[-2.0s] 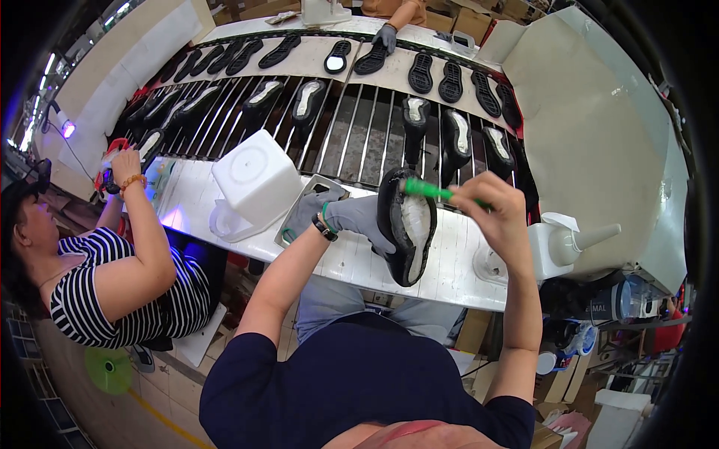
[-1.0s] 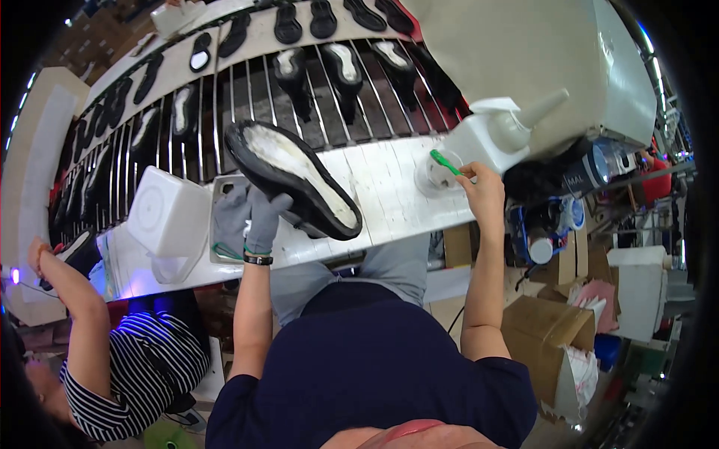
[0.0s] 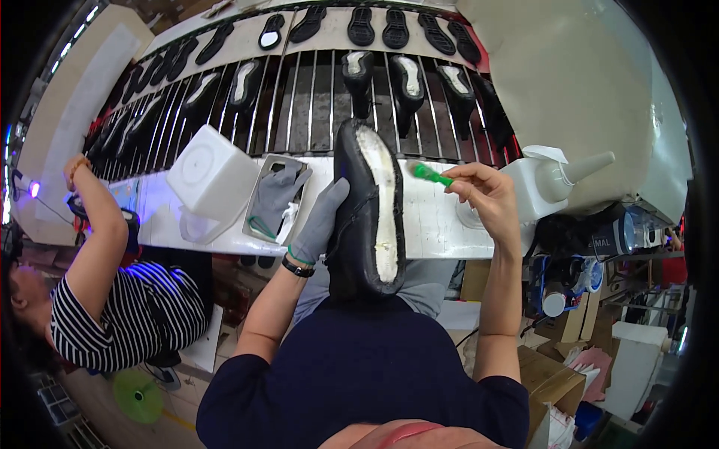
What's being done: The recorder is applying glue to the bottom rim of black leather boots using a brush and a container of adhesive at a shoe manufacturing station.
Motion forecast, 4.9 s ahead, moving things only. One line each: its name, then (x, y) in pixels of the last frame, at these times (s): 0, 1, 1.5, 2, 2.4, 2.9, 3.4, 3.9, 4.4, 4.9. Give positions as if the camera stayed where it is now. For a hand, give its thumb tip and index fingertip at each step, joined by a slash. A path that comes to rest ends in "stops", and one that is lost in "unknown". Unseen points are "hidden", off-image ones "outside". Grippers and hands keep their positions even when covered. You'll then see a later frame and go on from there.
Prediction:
green toothbrush: (440, 178) (392, 120) (407, 210) (404, 245) (398, 195) (407, 237) (398, 234) (400, 238) (395, 215) (406, 229)
black leather boot: (367, 211) (364, 213) (353, 207) (346, 201) (348, 204) (348, 225) (353, 257) (366, 266) (366, 246) (366, 259)
left hand: (341, 180)/(365, 180) (370, 202)/(366, 169) (346, 178)/(353, 162) (335, 169)/(347, 160) (335, 164)/(348, 158) (350, 163)/(368, 176) (388, 204)/(406, 212) (398, 271)/(413, 256) (382, 191)/(407, 203) (411, 254)/(421, 238)
right hand: (453, 188)/(451, 184) (410, 128)/(414, 127) (422, 212)/(422, 203) (421, 235)/(422, 225) (417, 196)/(421, 188) (427, 236)/(428, 225) (417, 231)/(414, 220) (416, 231)/(410, 220) (416, 218)/(414, 204) (421, 227)/(418, 214)

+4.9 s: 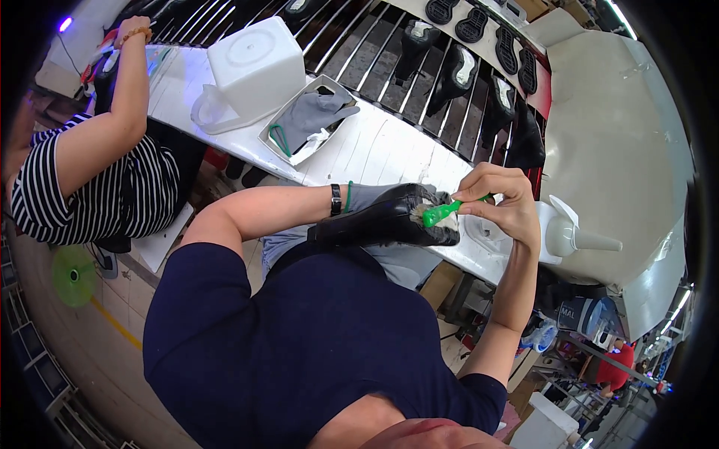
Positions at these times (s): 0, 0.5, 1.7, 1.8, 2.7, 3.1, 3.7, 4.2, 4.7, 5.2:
green toothbrush: (453, 208) (515, 169) (499, 228) (501, 233) (491, 243) stops
black leather boot: (391, 218) (407, 202) (378, 161) (375, 155) (402, 86) (364, 11) (335, 11) stops
left hand: (423, 234)/(438, 224) (422, 174)/(437, 182) (400, 173)/(405, 144) (395, 169)/(393, 138) (357, 131)/(352, 92) (311, 174)/(333, 144) (305, 163)/(326, 116) (398, 190)/(400, 177) (440, 279)/(437, 268) (433, 284)/(428, 272)
right hand: (457, 213)/(461, 200) (517, 178)/(516, 176) (502, 245)/(508, 243) (502, 247)/(506, 246) (417, 130)/(417, 112) (354, 23)/(366, 22) (342, 79)/(350, 52) (385, 189)/(396, 166) (371, 179)/(388, 158) (379, 181)/(392, 162)

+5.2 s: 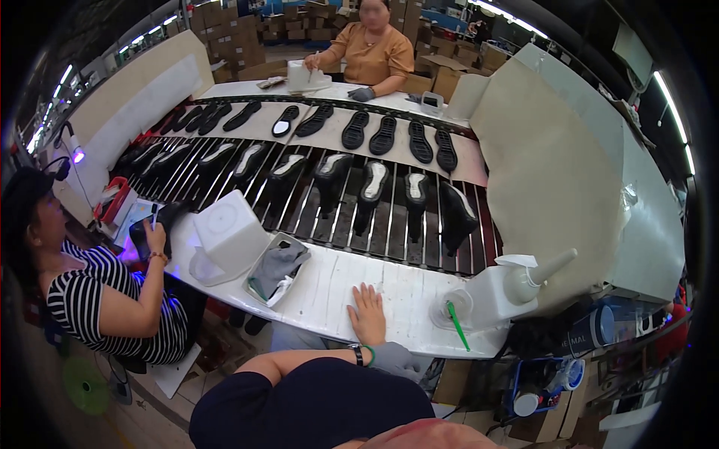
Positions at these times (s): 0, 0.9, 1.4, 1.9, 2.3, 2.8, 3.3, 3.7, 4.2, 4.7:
green toothbrush: (457, 324) (457, 324) (457, 324) (457, 324) (457, 324) (457, 320) (457, 316) (454, 317) (442, 288) (372, 317)
black leather boot: (372, 191) (372, 191) (372, 191) (368, 185) (367, 183) (355, 238) (325, 283) (319, 290) (340, 297) (353, 309)
left hand: (417, 378)/(414, 371) (410, 369)/(412, 359) (402, 351)/(406, 343) (336, 321)/(342, 311) (338, 318)/(343, 309) (352, 258)/(351, 236) (345, 300)/(337, 276) (338, 309)/(327, 285) (359, 316)/(350, 285) (366, 326)/(346, 292)
right hand: (350, 308)/(355, 289) (352, 295)/(350, 286) (337, 292)/(334, 281) (353, 202)/(386, 197) (359, 196)/(387, 196) (403, 278)/(409, 240) (458, 331)/(464, 330) (459, 333)/(459, 332) (446, 300)/(445, 297) (385, 324)/(381, 322)

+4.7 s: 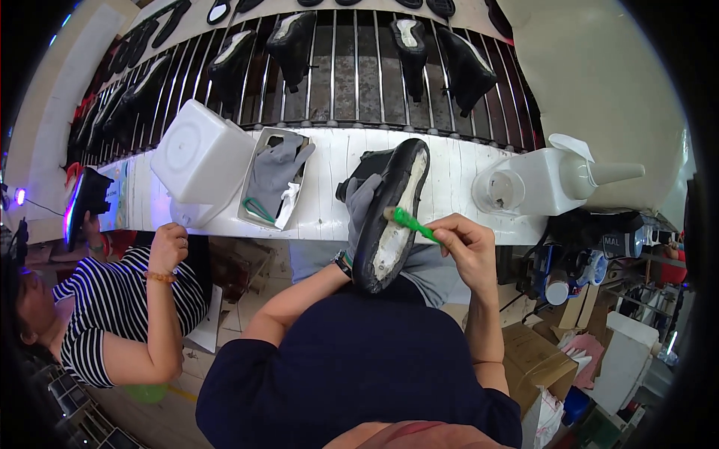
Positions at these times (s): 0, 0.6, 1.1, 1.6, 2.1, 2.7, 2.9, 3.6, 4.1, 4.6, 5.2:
green toothbrush: (420, 228) (432, 194) (441, 162) (442, 158) (418, 227) (426, 218) (410, 243) (412, 241) (407, 176) (413, 148) (508, 202)
black leather boot: (389, 213) (392, 215) (392, 216) (390, 219) (389, 222) (381, 219) (382, 223) (379, 235) (388, 182) (384, 180) (357, 157)
left hand: (401, 223)/(370, 187) (404, 216)/(378, 196) (403, 220)/(377, 202) (408, 224)/(375, 197) (407, 224)/(382, 199) (410, 213)/(389, 177) (413, 217)/(391, 177) (399, 258)/(405, 197) (361, 214)/(395, 176) (361, 208)/(396, 171) (350, 182)/(339, 146)
right hand: (435, 232)/(429, 228) (440, 215)/(441, 211) (447, 179)/(450, 181) (447, 172)/(451, 176) (432, 239)/(434, 237) (441, 237)/(441, 235) (431, 253)/(432, 248) (431, 246)/(432, 233) (441, 169)/(444, 156) (440, 161)/(447, 151) (513, 216)/(519, 214)

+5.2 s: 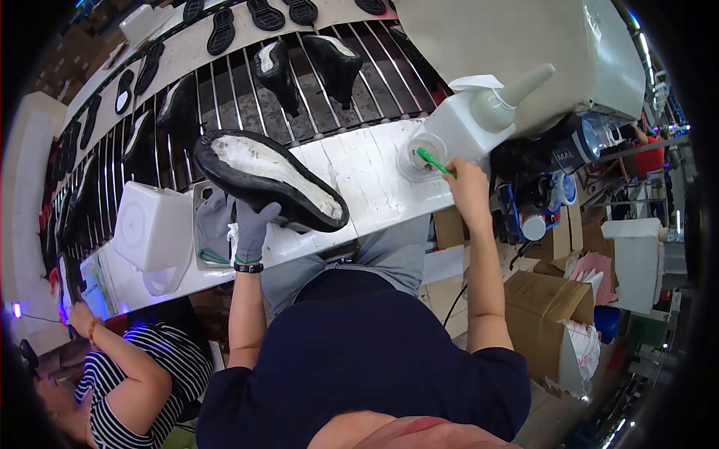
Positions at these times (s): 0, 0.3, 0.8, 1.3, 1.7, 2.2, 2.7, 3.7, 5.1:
green toothbrush: (436, 163) (430, 165) (416, 140) (345, 219) (316, 166) (271, 121) (252, 86) (304, 174) (312, 216)
black leather boot: (271, 181) (283, 203) (285, 198) (289, 193) (283, 197) (285, 199) (280, 201) (279, 203) (310, 257)
left hand: (277, 205)/(260, 177) (251, 195)/(268, 177) (241, 185)/(270, 172) (252, 173)/(267, 158) (267, 178)/(272, 156) (290, 193)/(274, 162) (287, 199)/(270, 159) (258, 177)/(271, 165) (354, 260)/(362, 236)
right hand: (446, 174)/(452, 169) (440, 176)/(444, 175) (428, 155)/(426, 150) (371, 211)/(364, 201) (347, 161)/(342, 152) (312, 114)/(312, 111) (289, 79)/(294, 76) (341, 169)/(336, 159) (347, 200)/(335, 190)

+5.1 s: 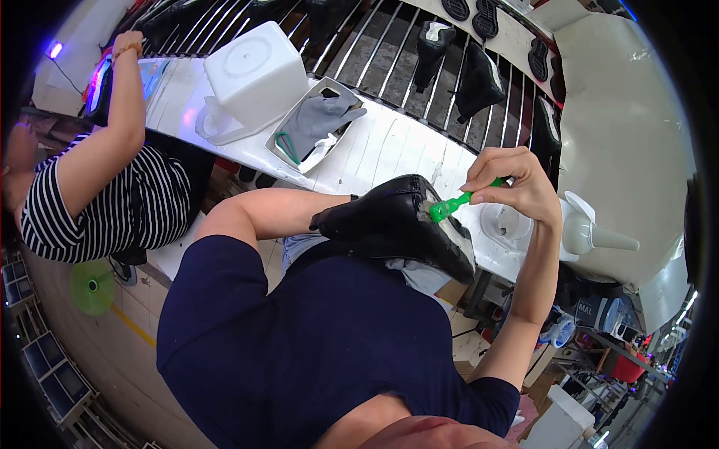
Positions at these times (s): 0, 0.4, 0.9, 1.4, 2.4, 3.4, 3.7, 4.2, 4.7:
green toothbrush: (461, 200) (466, 199) (531, 225) (515, 247) (515, 247) (515, 247) (510, 222) (508, 234) (509, 233)
black leather boot: (395, 222) (404, 216) (418, 153) (434, 155) (370, 16) (360, 13) stops
black leather boot: (479, 83) (479, 83) (479, 83) (479, 83) (479, 83) (462, 80) (388, 134) (359, 165) (360, 166)
left hand: (419, 254)/(438, 240) (432, 232)/(450, 217) (416, 100)/(438, 119) (405, 117)/(422, 117) (377, 177)/(385, 169) (416, 154)/(398, 95) (393, 160)/(386, 126) (383, 187)/(374, 153) (380, 194)/(368, 158)
right hand: (473, 208)/(472, 194) (475, 203)/(475, 189) (533, 239)/(538, 240) (434, 234)/(448, 193) (345, 37)/(369, 30) (500, 140)/(505, 111) (510, 228)/(522, 220) (504, 249)/(512, 250) (505, 245)/(502, 248)

